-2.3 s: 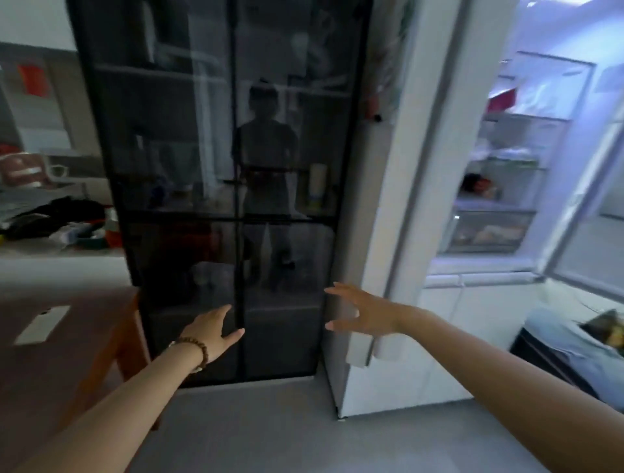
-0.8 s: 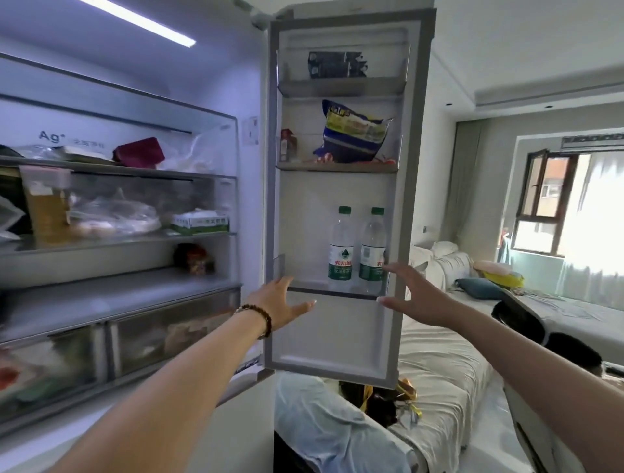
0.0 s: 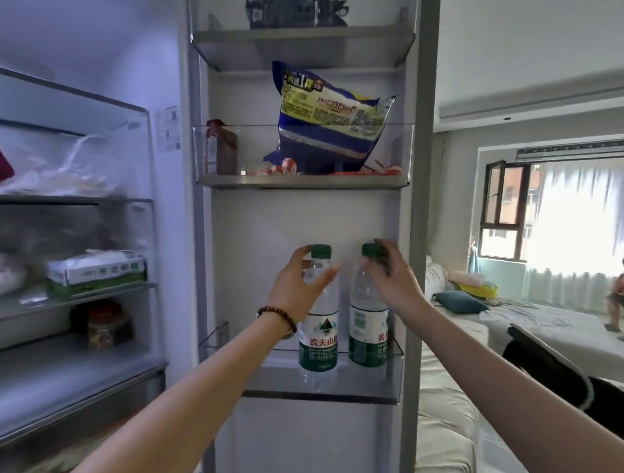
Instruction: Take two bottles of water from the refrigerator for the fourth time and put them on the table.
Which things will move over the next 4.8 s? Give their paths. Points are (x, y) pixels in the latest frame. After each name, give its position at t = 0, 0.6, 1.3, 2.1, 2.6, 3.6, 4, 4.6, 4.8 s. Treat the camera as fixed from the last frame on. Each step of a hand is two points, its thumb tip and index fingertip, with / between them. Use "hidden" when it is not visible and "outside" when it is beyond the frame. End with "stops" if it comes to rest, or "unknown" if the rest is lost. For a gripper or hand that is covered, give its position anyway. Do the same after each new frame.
green-capped water bottle: (319, 314) (323, 316) (169, 358) hidden hidden hidden hidden hidden hidden
green-capped water bottle: (370, 312) (366, 313) (257, 301) hidden hidden hidden hidden hidden hidden
left hand: (338, 265)/(317, 247) (333, 256)/(331, 252) (134, 194)/(137, 203) unknown
right hand: (362, 258)/(368, 241) (356, 255)/(351, 259) (248, 206)/(226, 190) unknown

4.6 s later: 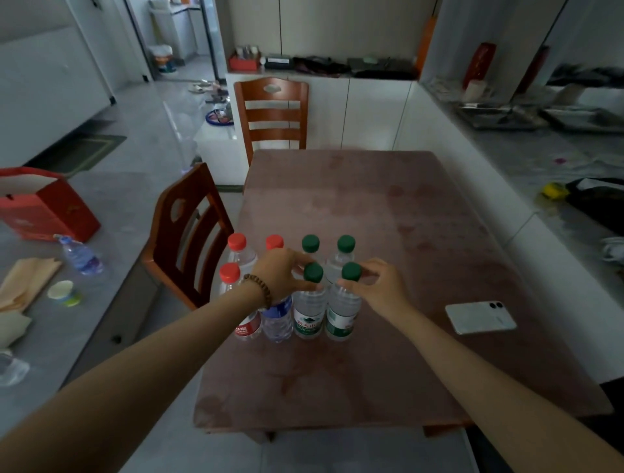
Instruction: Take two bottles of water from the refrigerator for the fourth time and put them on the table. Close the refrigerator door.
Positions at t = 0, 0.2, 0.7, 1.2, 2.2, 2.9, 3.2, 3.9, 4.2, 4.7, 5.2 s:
left hand: (321, 285)/(315, 262) (317, 284)/(313, 265) (318, 290)/(315, 268) (328, 270)/(328, 251) unknown
right hand: (338, 281)/(346, 270) (334, 282)/(344, 267) (337, 283)/(348, 272) (355, 281)/(366, 265) unknown

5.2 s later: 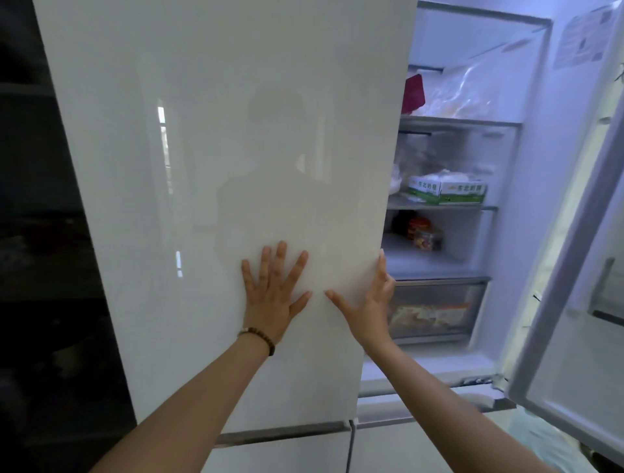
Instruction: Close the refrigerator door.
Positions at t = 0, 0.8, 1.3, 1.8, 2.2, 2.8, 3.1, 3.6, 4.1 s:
white left refrigerator door: (239, 195) (272, 152) stops
white right refrigerator door with shelves: (585, 273) (585, 273) (585, 273) (585, 273) outside outside (553, 198) (464, 162) (451, 165)
left hand: (308, 286)/(298, 249) (346, 362)/(314, 317) outside/(586, 438) outside outside outside outside outside/(560, 214) (463, 210)/(444, 168)
right hand: (326, 290)/(380, 252) (390, 329)/(392, 291) outside outside outside outside outside outside (464, 233)/(471, 197)

